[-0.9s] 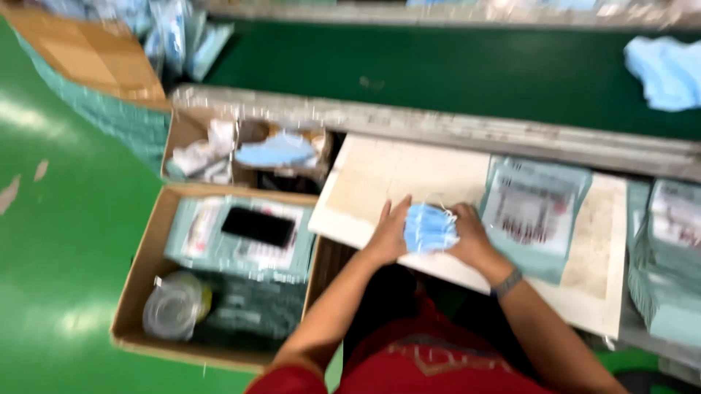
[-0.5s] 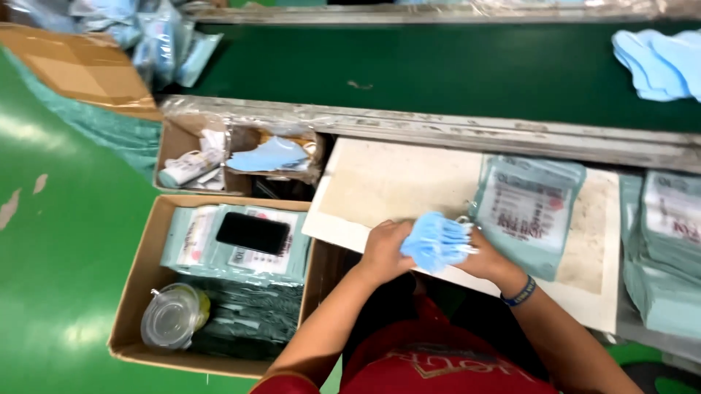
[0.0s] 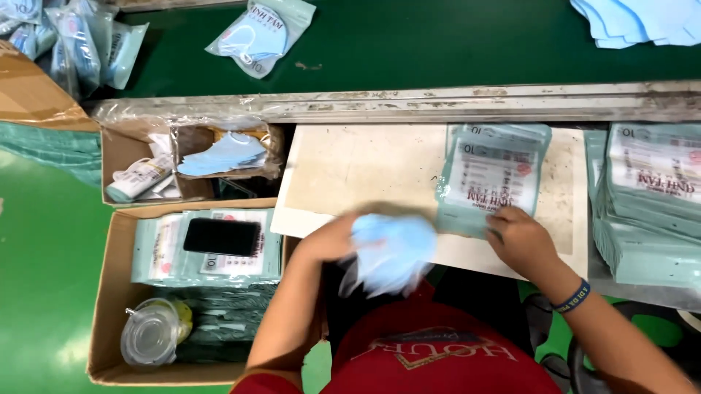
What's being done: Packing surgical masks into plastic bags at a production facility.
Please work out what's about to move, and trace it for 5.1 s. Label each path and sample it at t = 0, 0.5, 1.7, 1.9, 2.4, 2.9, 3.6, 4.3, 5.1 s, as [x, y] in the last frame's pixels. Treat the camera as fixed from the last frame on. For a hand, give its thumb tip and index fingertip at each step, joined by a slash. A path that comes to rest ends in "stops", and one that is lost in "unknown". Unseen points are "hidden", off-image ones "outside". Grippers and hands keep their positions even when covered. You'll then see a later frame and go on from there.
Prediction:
stack of blue face masks: [391, 252] [469, 291] [454, 291] [449, 291] [427, 305] [381, 213] outside stops
printed plastic mask bag: [493, 178] [496, 179] [439, 271] [457, 277] [445, 287] [388, 196] outside stops
stack of blue face masks: [641, 20] [641, 20] [641, 20] [641, 20] [641, 20] [641, 20] [676, 6] [507, 19] [497, 80]
left hand: [375, 253]/[385, 238] [459, 287]/[465, 277] [450, 288]/[440, 281] [435, 266]/[434, 249] [451, 275]/[448, 256] [356, 182]/[359, 170] [373, 209]/[369, 194] [420, 91]/[397, 71] [447, 120]/[442, 88]
right hand: [482, 234]/[479, 223] [491, 217]/[487, 196] [448, 285]/[439, 257] [461, 265]/[461, 256] [472, 269]/[470, 255] [533, 222]/[527, 213] [634, 52]/[682, 27] [500, 52]/[517, 40] [486, 126]/[480, 87]

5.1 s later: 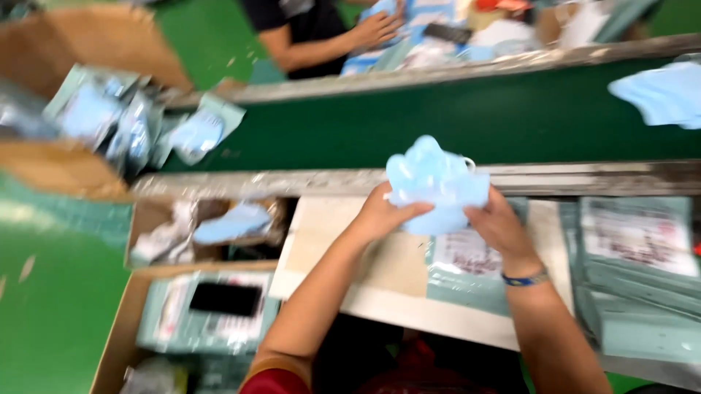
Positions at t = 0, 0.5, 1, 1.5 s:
stack of blue face masks: [436, 188] [335, 277] [337, 301] [356, 295]
left hand: [428, 203]/[423, 176] [372, 293]/[361, 250] [380, 299]/[376, 269] [387, 292]/[387, 269]
right hand: [464, 208]/[458, 174] [383, 284]/[392, 244] [395, 306]/[390, 278] [399, 297]/[404, 275]

